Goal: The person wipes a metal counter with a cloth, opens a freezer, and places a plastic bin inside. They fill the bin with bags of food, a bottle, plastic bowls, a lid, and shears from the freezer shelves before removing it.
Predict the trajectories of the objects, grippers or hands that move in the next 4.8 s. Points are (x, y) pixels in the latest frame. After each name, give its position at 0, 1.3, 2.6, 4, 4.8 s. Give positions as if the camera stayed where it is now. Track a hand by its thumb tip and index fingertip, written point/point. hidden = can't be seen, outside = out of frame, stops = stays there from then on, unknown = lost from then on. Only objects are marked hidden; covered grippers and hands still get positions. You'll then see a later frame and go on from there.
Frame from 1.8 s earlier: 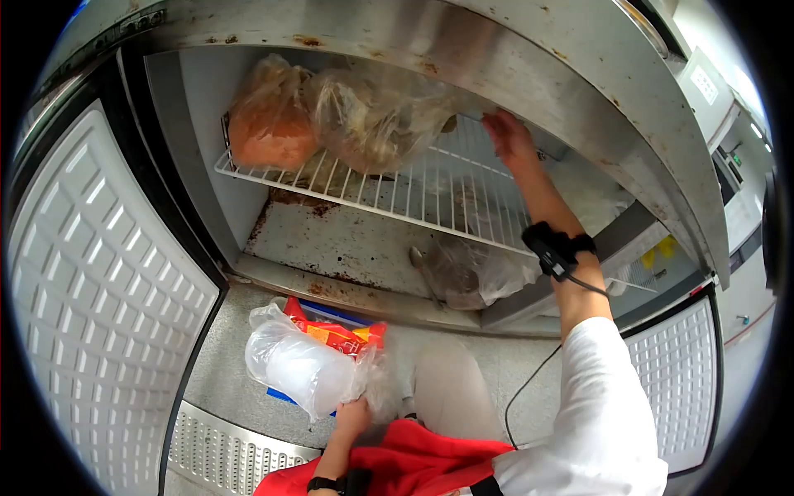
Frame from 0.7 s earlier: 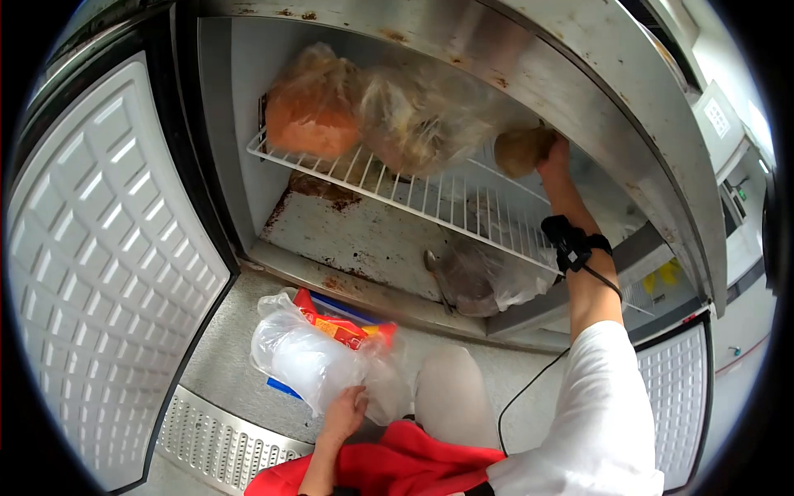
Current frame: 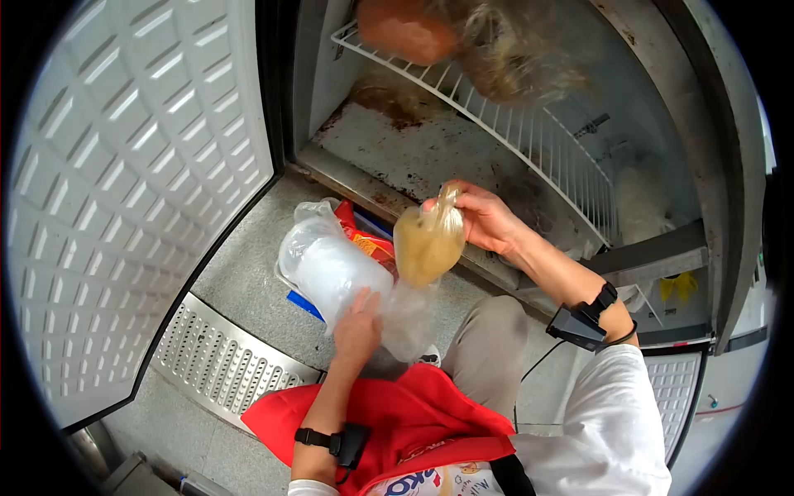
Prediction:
small knotted bag of yellow-brown paste: (428, 242) (360, 280) (395, 281) (397, 270) hidden
crumpled clear bag with brown food: (387, 99) (387, 99) (387, 99) (367, 195) (382, 240)
left hand: (376, 319)/(376, 296) (328, 286)/(349, 268) (399, 320)/(391, 302) (357, 260)/(350, 257) (411, 281)/(406, 253)
right hand: (455, 196)/(442, 192) (379, 251)/(373, 251) (426, 225)/(409, 215) (404, 197)/(388, 189) (415, 281)/(405, 278)

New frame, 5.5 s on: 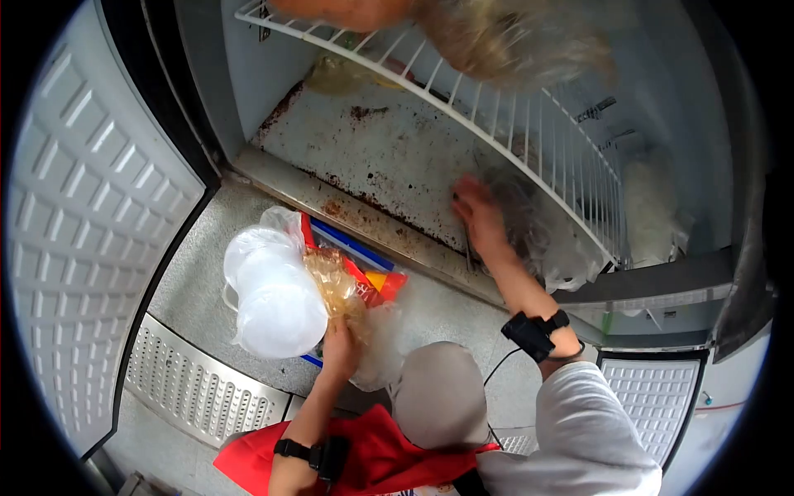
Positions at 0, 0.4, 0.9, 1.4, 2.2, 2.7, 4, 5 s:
small tied bag of pinkish food: hidden hidden hidden hidden (477, 165) (484, 167) (630, 133) (630, 133)
left hand: (357, 332)/(343, 305) (361, 345)/(358, 316) (350, 335)/(348, 307) (354, 327)/(355, 302) (353, 333)/(354, 309) stops
right hand: (458, 195)/(463, 176) (476, 131)/(493, 124) (528, 165)/(538, 157) (531, 169)/(541, 160) (474, 136)/(484, 123) (488, 174)/(495, 159) (453, 205)/(444, 189) (479, 133)/(499, 121)

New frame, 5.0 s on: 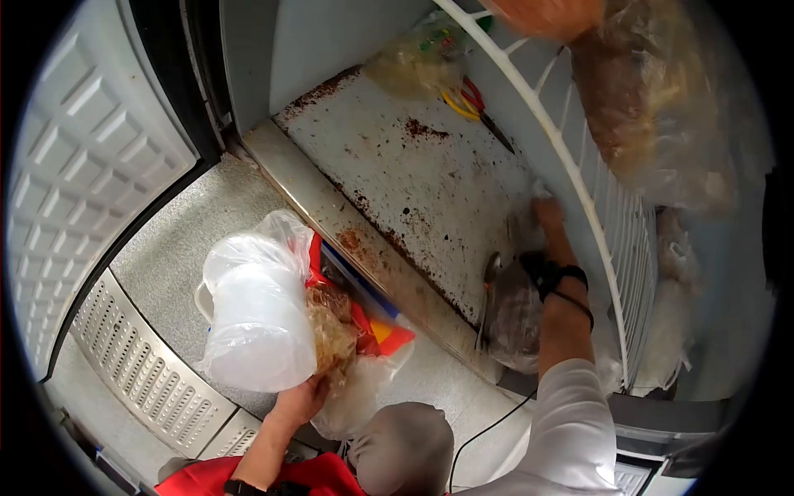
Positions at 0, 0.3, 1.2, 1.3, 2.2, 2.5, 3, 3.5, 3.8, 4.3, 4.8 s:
clear round plastic lid with crumpled wrap: (527, 213) (522, 222) (444, 226) (439, 225) (359, 298) (324, 384) (320, 373) stops
metal spoon: (488, 288) (488, 288) (488, 288) (488, 288) (488, 288) (488, 288) (488, 288) (488, 288) (488, 288) (473, 266) (657, 279)
large clear bag of dark meat: (519, 316) (519, 316) (519, 316) (519, 316) (519, 316) (519, 316) (537, 316) (533, 321) (532, 321) (554, 340) (554, 340)
left hand: (325, 385)/(334, 362) (325, 384)/(334, 362) (289, 375)/(290, 351) (292, 380)/(293, 353) (270, 418)/(275, 418) (329, 449)/(351, 448) (326, 415)/(325, 393) (321, 412)/(318, 392) (321, 411)/(319, 391) (322, 407)/(325, 395) (319, 417)/(324, 405)
right hand: (529, 195)/(552, 188) (524, 216)/(544, 200) (440, 227)/(468, 189) (438, 224)/(464, 190) (416, 315)/(416, 288) (370, 379)/(358, 357) (511, 261)/(511, 248) (542, 278)/(548, 279) (534, 276)/(543, 276) (479, 296)/(485, 293) (643, 334)/(640, 327)

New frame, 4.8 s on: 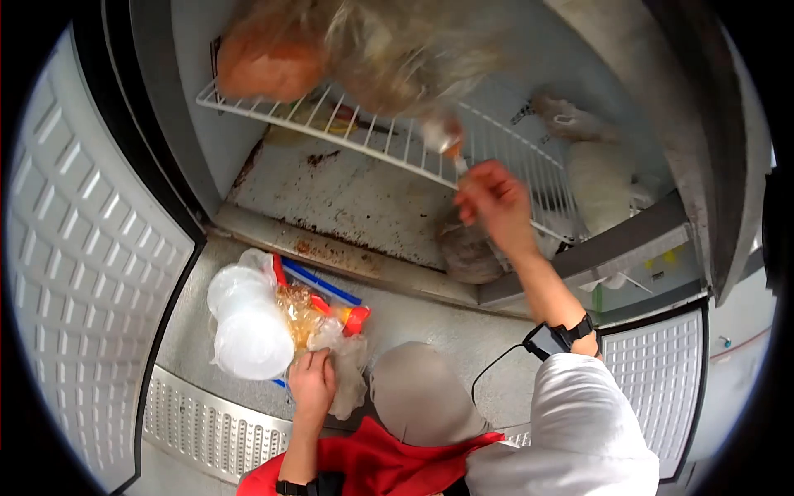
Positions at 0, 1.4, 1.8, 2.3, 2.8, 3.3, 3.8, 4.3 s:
metal spoon: (453, 151) (397, 219) (378, 210) (367, 229) (274, 222) hidden hidden hidden
left hand: (329, 363)/(327, 353) (318, 357)/(316, 343) (317, 358)/(314, 344) (312, 358)/(309, 345) (282, 354)/(270, 340) (267, 354)/(258, 342) stops
right hand: (463, 187)/(463, 185) (420, 210)/(414, 202) (395, 221)/(394, 214) (384, 244)/(383, 238) (346, 234)/(326, 225) unknown

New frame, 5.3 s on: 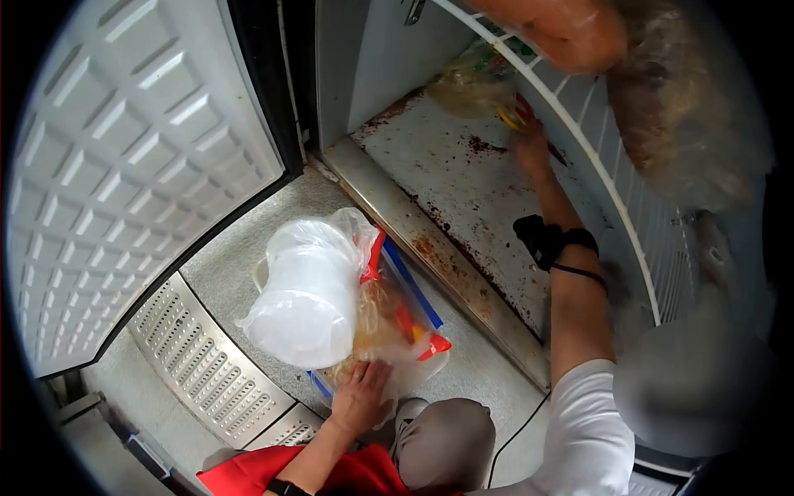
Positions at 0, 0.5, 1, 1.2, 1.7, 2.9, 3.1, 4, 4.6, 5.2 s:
green-printed bag of pale food: (478, 82) (469, 80) (467, 79) (469, 76) (478, 87) (389, 358) (393, 370) (398, 365) (397, 418) (397, 418)
red and yellow handled shears: (526, 123) (526, 123) (526, 123) (526, 123) (526, 123) (526, 123) (526, 123) (502, 155) (414, 284) (402, 305)
left hand: (390, 401)/(389, 366) (392, 397)/(390, 364) (393, 396)/(390, 364) (393, 397)/(391, 365) (393, 397)/(393, 363) (382, 410)/(388, 389) (386, 404)/(392, 382) (389, 401)/(390, 374) (376, 413)/(384, 402) (328, 393)/(325, 389)
right hand: (513, 130)/(528, 113) (457, 96)/(495, 64) (462, 91)/(472, 60) (470, 87)/(487, 50) (484, 84)/(491, 70) (436, 388)/(407, 381) (484, 289)/(474, 288) (523, 124)/(518, 117) (446, 266)/(443, 259) (423, 314)/(418, 295)

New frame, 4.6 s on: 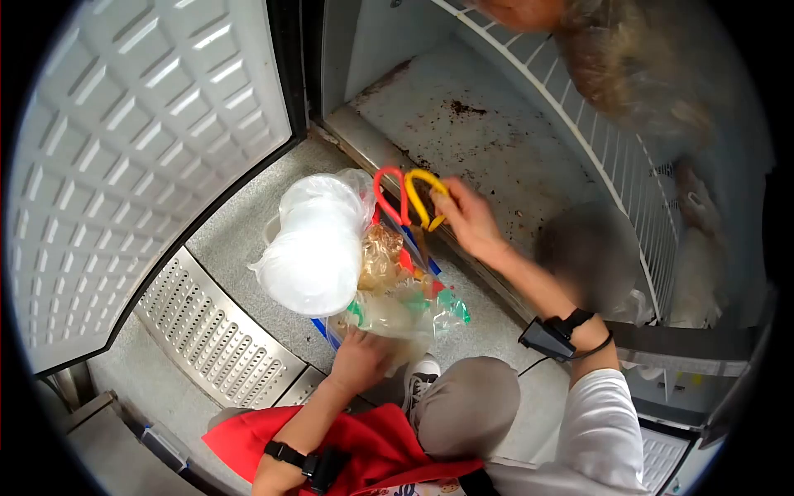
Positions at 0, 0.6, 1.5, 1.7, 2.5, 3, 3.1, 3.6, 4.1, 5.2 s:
red and yellow handled shears: (412, 213) (402, 240) (382, 257) stops
clear plastic bin with blue handles: (365, 275) (364, 269) (347, 302) (342, 308) (339, 295) hidden hidden hidden (331, 290) (342, 295)
large clear bag of dark meat: (583, 258) (583, 258) (583, 258) (583, 258) (583, 258) (573, 265) (575, 266) (586, 274) (586, 272) (597, 273)
left hand: (386, 355)/(393, 341) (339, 336)/(336, 332) (311, 323)/(305, 320) (316, 328)/(311, 321) (316, 324)/(306, 315) unknown
right hand: (437, 197)/(435, 194) (421, 249)/(415, 235) (412, 285)/(409, 268) (411, 286)/(409, 268) (606, 283)/(632, 251) (601, 277)/(599, 276) (605, 272)/(598, 272) (607, 272)/(597, 272) (557, 269)/(585, 266) (593, 289)/(601, 286)

